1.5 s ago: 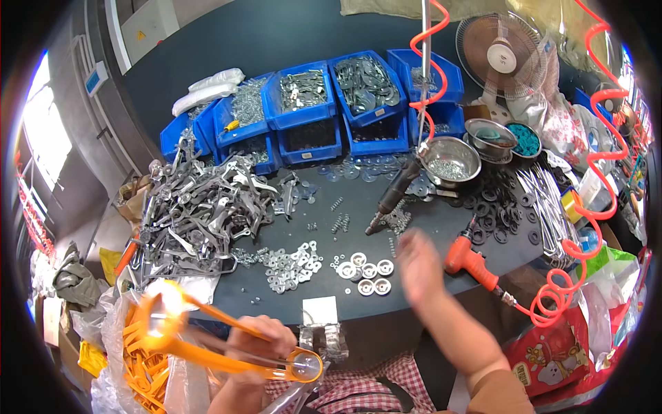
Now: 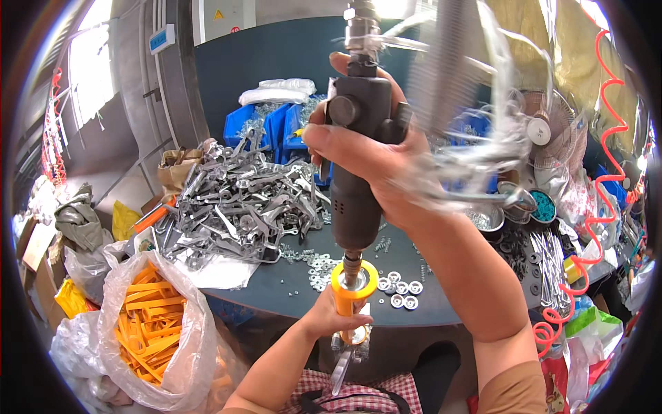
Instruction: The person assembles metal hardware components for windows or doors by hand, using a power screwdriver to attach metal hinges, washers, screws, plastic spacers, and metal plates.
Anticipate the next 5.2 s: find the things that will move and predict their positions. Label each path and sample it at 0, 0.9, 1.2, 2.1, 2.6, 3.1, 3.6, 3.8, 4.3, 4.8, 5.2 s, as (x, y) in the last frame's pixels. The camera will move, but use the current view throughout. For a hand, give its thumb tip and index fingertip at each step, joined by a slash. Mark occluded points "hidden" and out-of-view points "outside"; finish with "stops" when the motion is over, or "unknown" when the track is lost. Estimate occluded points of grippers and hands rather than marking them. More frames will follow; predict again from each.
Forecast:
assembled orange caulking gun: (352, 308) (356, 307) (350, 302) (328, 342) (277, 321) (263, 313) (349, 333) (351, 331) (365, 332) (350, 333) (287, 342)
black pneumatic driver: (357, 171) (379, 141) (404, 121) (391, 226) (426, 230) stops
clear plastic sleeve bag: hidden hidden hidden hidden hidden hidden hidden (230, 272) (224, 273) (212, 275) (219, 347)
left hand: (368, 323)/(364, 296) (370, 318)/(368, 293) (363, 317)/(363, 282) (363, 342)/(353, 321) (321, 349)/(329, 328) (280, 319)/(279, 295) (227, 278)/(214, 271) (218, 269)/(217, 269) (211, 264)/(206, 266) (209, 286)/(195, 294) (258, 318)/(260, 328)
right hand: (324, 136)/(338, 70) (327, 139)/(347, 71) (364, 101)/(377, 62) (374, 232)/(388, 208) (402, 290)/(404, 275) (326, 338)/(325, 325) (361, 330)/(337, 320) (358, 345)/(338, 329) (365, 351)/(350, 334) (348, 354)/(335, 333) (299, 370)/(286, 338)

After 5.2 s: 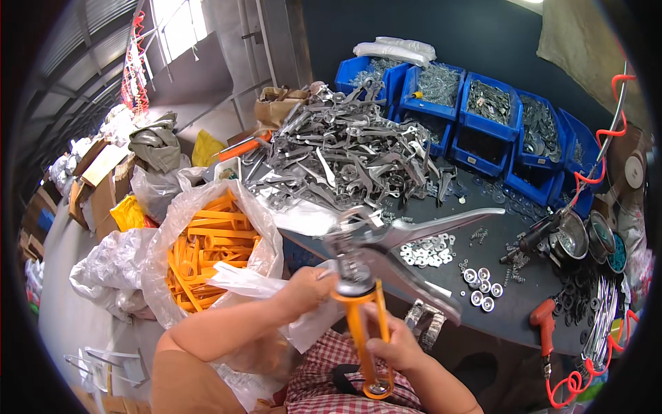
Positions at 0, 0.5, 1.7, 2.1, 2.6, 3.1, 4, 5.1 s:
assembled orange caulking gun: (362, 310) (359, 331) (390, 289) (120, 323) hidden hidden hidden hidden
clear plastic sleeve bag: (284, 298) (279, 272) (403, 260) (100, 301) hidden hidden hidden hidden
silver metal trigger handle: hidden hidden hidden hidden hidden (384, 175) (320, 319) (407, 268)
small coil spring: hidden hidden hidden hidden hidden hidden (387, 214) (419, 292)
left hand: (341, 277)/(338, 288) (324, 254)/(320, 256) (385, 378)/(370, 337) (148, 346)/(137, 336) (144, 342)/(134, 339) (211, 311)/(208, 299) (314, 326)/(317, 309) (413, 289)/(412, 274)
right hand: (364, 344)/(359, 306) (355, 353)/(362, 333) (367, 337)/(365, 326) (385, 352)/(384, 336) (373, 211)/(382, 195) (391, 216)/(391, 207) (391, 212)/(389, 210) (417, 300)/(422, 292)

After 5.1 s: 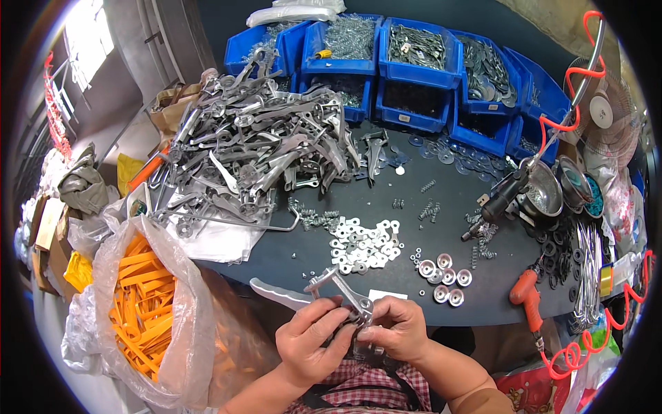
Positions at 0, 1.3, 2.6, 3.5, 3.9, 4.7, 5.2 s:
silver metal trigger handle: (336, 297) (325, 331) (334, 336) (324, 349) (376, 378) (379, 374) (372, 373)
hooked steel rod: hidden hidden hidden hidden hidden (578, 279) (560, 304)
small flat metal plate: hidden (403, 249) (340, 332) hidden hidden hidden hidden
left hand: (350, 323)/(342, 309) (321, 347)/(325, 332) (335, 350)/(328, 327) (323, 387)/(316, 340) (362, 412)/(362, 369) (350, 412)/(358, 370) outside/(361, 370)
right hand: (359, 334)/(365, 319) (406, 265)/(407, 254) (349, 352)/(349, 344) (340, 354)/(338, 343) (387, 386)/(393, 380) (570, 295)/(576, 290) (561, 304)/(561, 301)

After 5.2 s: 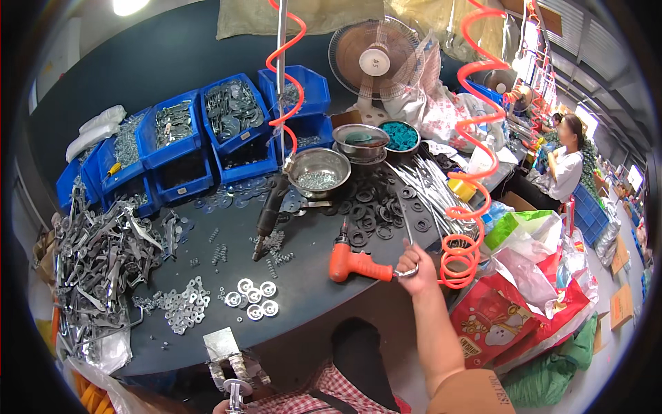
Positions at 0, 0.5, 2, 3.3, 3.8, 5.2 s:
silver metal trigger handle: (237, 397) (209, 382) (191, 378) (215, 379) (206, 384) (227, 397)
hooked steel rod: (411, 243) (331, 313) (240, 393) (255, 397) (253, 405) hidden
small coil spring: hidden hidden (275, 241) (256, 382) (248, 383) hidden
left hand: outside/(232, 398) (223, 407)/(202, 375) (213, 397)/(217, 382) (232, 398)/(237, 385) (230, 402)/(227, 390) unknown
right hand: (414, 242)/(407, 241) (337, 334)/(323, 325) (270, 264)/(275, 256) (255, 394)/(249, 384) (251, 394)/(249, 388) (344, 263)/(341, 250)

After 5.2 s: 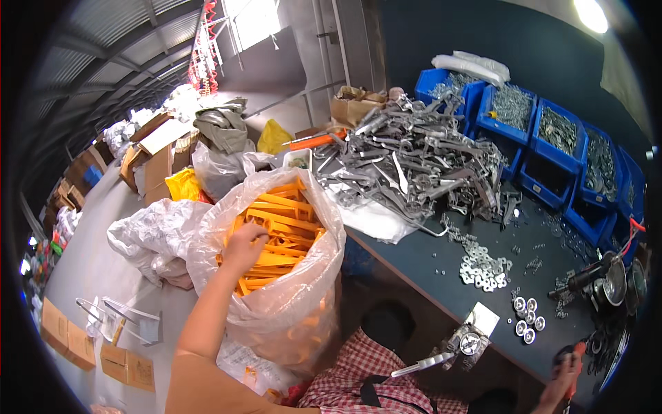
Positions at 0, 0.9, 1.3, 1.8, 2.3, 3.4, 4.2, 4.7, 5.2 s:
orange caulking gun frame: hidden (258, 226) (413, 306) (413, 318) (414, 319) (522, 293) (463, 315) (482, 310) (472, 320)
black plastic ring spacer: (564, 359) (487, 397) (467, 341) (465, 343) (463, 343) (462, 343) hidden hidden hidden
left hand: (268, 240)/(268, 230) (261, 227)/(254, 220) (360, 328)/(358, 330) (374, 334)/(379, 342) (371, 331)/(375, 351) (491, 314)/(480, 318) (436, 364)/(452, 333) (453, 350)/(459, 328) (444, 363)/(460, 329)
right hand: (567, 356)/(572, 346) (496, 380)/(500, 376) (480, 342)/(472, 346) (452, 355)/(485, 333) (448, 351)/(478, 332) (446, 352)/(475, 329) (545, 324)/(546, 318) (579, 292)/(581, 292) (498, 347)/(492, 354)

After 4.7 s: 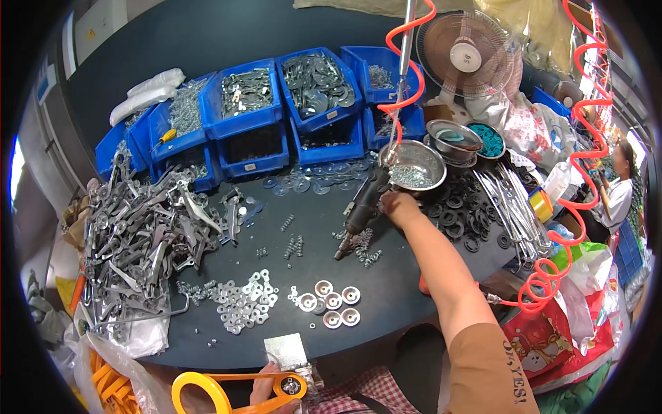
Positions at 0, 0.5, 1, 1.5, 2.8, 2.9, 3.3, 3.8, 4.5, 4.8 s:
orange caulking gun frame: (240, 394) (247, 403) (247, 405) (207, 378) (207, 378) (207, 378) (207, 378) (207, 378) (213, 398) (228, 403)
round metal plate with holes: hidden (301, 378) (284, 386) (286, 385) (286, 385) (286, 385) (286, 385) (286, 385) (290, 386) (292, 385)
orange pneumatic screwdriver: (426, 284) (426, 284) (426, 284) (442, 270) (384, 387) (376, 390) (372, 403) (370, 408) (307, 352) (312, 351)
small silver screw: hidden hidden hidden hidden (259, 321) (275, 336) (274, 355) (276, 364) (271, 298) (272, 296)
left hand: (296, 391)/(279, 370) (306, 399)/(281, 369) (305, 399)/(279, 368) (208, 357)/(204, 351) (251, 324)/(254, 321) (267, 340)/(270, 331) (265, 356)/(268, 347) (268, 362)/(275, 357) (290, 387)/(283, 363) (288, 383)/(279, 363)
right hand: (382, 205)/(385, 202) (326, 363)/(331, 365) (301, 376)/(313, 372) (457, 284)/(458, 258) (382, 375)/(368, 366) (355, 405)/(347, 387) (353, 402)/(353, 393) (352, 394)/(349, 388) (296, 384)/(301, 346) (297, 383)/(302, 349)

